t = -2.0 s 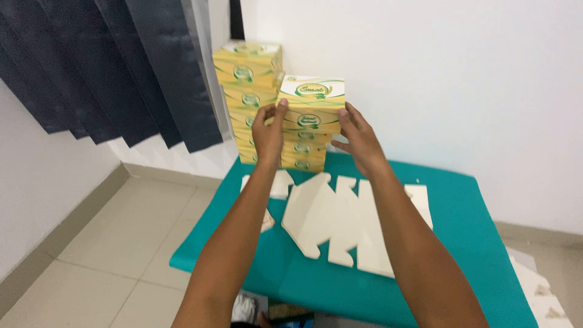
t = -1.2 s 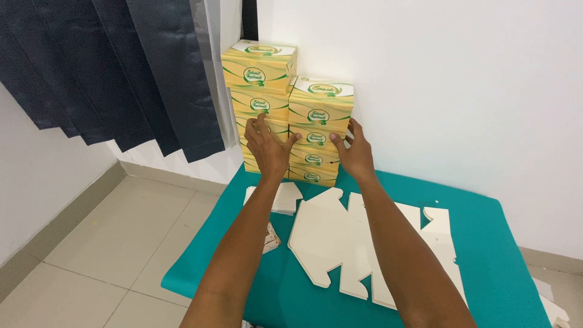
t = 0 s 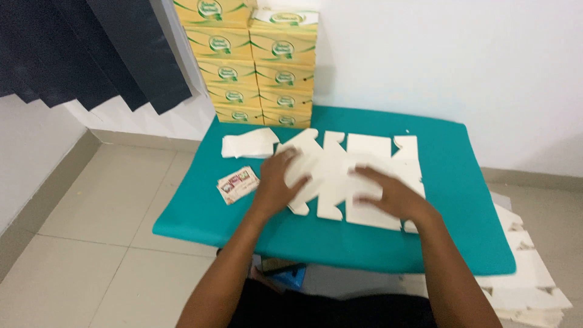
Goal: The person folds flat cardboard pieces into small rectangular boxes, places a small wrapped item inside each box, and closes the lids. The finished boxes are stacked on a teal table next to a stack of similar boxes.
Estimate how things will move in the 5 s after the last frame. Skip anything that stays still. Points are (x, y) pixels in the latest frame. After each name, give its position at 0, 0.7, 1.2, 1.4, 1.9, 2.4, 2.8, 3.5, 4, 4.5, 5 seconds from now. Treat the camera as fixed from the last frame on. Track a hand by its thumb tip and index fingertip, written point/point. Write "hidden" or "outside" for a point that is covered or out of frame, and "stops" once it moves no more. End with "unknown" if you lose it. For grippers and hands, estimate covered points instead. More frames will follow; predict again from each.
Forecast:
yellow snack box folded from a flat blank: (346, 178) (353, 176) (351, 178) (351, 174) (355, 175) (359, 171) (360, 172) (361, 174) (367, 168) (376, 167) (390, 179)
left hand: (310, 178)/(302, 153) (328, 199)/(328, 199) (339, 195)/(339, 192) (346, 192)/(346, 188) (350, 188)/(349, 184) (358, 196)/(364, 190) (354, 193)/(359, 189) (363, 198)/(363, 194) (367, 199)/(374, 197) (339, 195)/(347, 194) (350, 195)/(351, 195)
right hand: (352, 196)/(351, 168) (376, 203)/(372, 201) (373, 201)/(369, 196) (368, 196)/(363, 197) (373, 196)/(367, 197) (373, 193)/(364, 190) (426, 248)/(406, 228) (375, 205)/(371, 195) (381, 211)/(377, 206) (392, 212)/(390, 211) (391, 236)/(383, 207)

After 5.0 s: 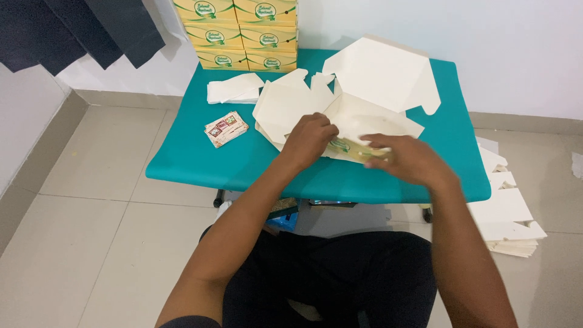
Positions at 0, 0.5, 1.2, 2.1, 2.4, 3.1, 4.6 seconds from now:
yellow snack box folded from a flat blank: (372, 114) (358, 113) (343, 114) (337, 116) (340, 114) stops
left hand: (333, 134)/(335, 134) (331, 146)/(339, 128) (309, 147)/(310, 141) (314, 131)/(310, 126) (324, 142)/(329, 132) (327, 141)/(329, 140) (335, 136)/(338, 135)
right hand: (369, 162)/(362, 138) (340, 150)/(337, 138) (351, 136)/(350, 136) (343, 130)/(339, 131) (342, 132)/(335, 132) (374, 154)/(367, 151) (349, 135)/(343, 129)

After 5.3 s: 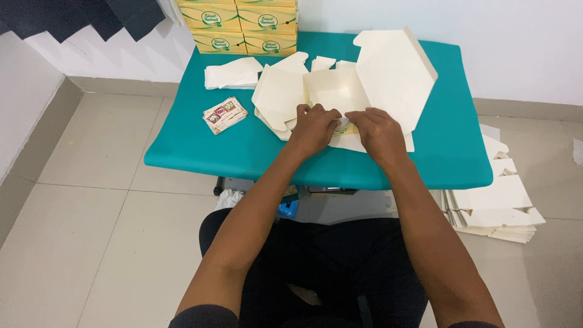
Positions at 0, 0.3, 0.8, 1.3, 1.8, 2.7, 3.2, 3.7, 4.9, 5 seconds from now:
yellow snack box folded from a flat blank: (344, 97) (345, 96) (349, 95) (346, 94) (340, 105) (343, 99) (338, 103) (334, 110) (339, 110) (339, 108)
left hand: (336, 121)/(338, 120) (338, 121)/(340, 120) (338, 124)/(338, 124) (338, 123)/(338, 117) (309, 91)/(284, 73) (305, 71)/(296, 81) (305, 89)/(304, 83) (301, 93)/(301, 88) (309, 92)/(304, 93) (310, 86)/(302, 89)
right hand: (355, 117)/(348, 116) (356, 119)/(348, 116) (359, 116)/(355, 113) (347, 127)/(344, 114) (369, 125)/(363, 125) (388, 87)/(381, 84) (374, 99)/(367, 94) (365, 96)/(370, 82) (364, 102)/(376, 88) (367, 99)/(377, 87)

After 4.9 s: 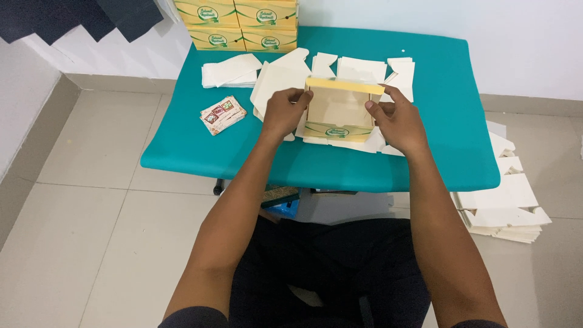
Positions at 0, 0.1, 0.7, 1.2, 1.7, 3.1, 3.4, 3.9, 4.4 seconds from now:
small printed packet: (223, 115) (223, 115) (223, 115) (223, 115) (223, 115) (352, 118) (358, 110) (347, 110) (347, 110)
left hand: (310, 91)/(305, 91) (311, 86)/(303, 88) (318, 91)/(309, 95) (315, 102)/(306, 104) (240, 109)/(227, 88) (331, 122)/(342, 116) (338, 116)/(341, 104) (291, 130)/(298, 122) (215, 88)/(220, 82)
right hand: (368, 102)/(380, 87) (370, 100)/(381, 86) (370, 98)/(381, 88) (369, 104)/(376, 98) (392, 116)/(397, 98) (399, 118)/(399, 106) stops

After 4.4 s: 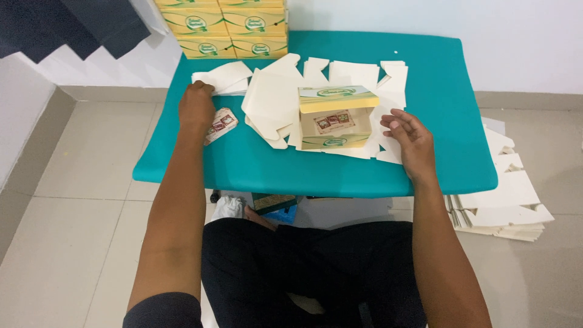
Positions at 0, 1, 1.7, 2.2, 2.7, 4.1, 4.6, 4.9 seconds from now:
yellow snack box folded from a flat blank: (336, 118) (336, 118) (336, 118) (336, 118) (336, 118) (336, 118) (325, 110) (326, 109)
white folded napkin: (224, 76) (347, 138) (336, 125) (346, 122) (341, 124) (346, 127) hidden hidden
left hand: (206, 96)/(211, 90) (313, 149)/(318, 148) (311, 125)/(313, 124) (321, 130)/(324, 127) (317, 128)/(319, 111) (328, 130)/(333, 118) (300, 77)/(290, 76) (299, 95)/(294, 85)
right hand: (392, 123)/(391, 111) (393, 121)/(392, 110) (394, 121)/(391, 110) (393, 121)/(391, 110) (393, 121)/(391, 110) (392, 121)/(391, 110) (367, 89)/(361, 77) (363, 104)/(358, 93)

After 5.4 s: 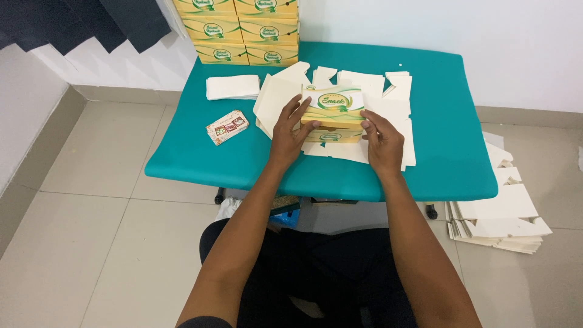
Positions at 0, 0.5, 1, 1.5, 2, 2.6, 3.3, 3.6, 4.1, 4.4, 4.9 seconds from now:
yellow snack box folded from a flat blank: (332, 114) (334, 112) (330, 112) (331, 108) (329, 107) (331, 91) outside outside outside outside hidden
flat white cardboard blank: (371, 100) (371, 100) (371, 100) (371, 100) (371, 100) (371, 100) (371, 100) (371, 100) (371, 100) (371, 100) (337, 117)
left hand: (318, 121)/(310, 97) (311, 118)/(311, 100) (306, 119)/(300, 97) (318, 126)/(314, 110) (310, 119)/(304, 104) (306, 120)/(292, 94) (338, 161)/(333, 133) (337, 162)/(332, 134) (336, 160)/(330, 134) (337, 151)/(329, 137) (332, 149)/(328, 137)
right hand: (366, 120)/(363, 112) (366, 117)/(366, 111) (358, 121)/(362, 109) (358, 121)/(359, 112) (353, 124)/(356, 112) (366, 106)/(374, 86) outside outside outside (302, 25)/outside (353, 145)/(349, 144)

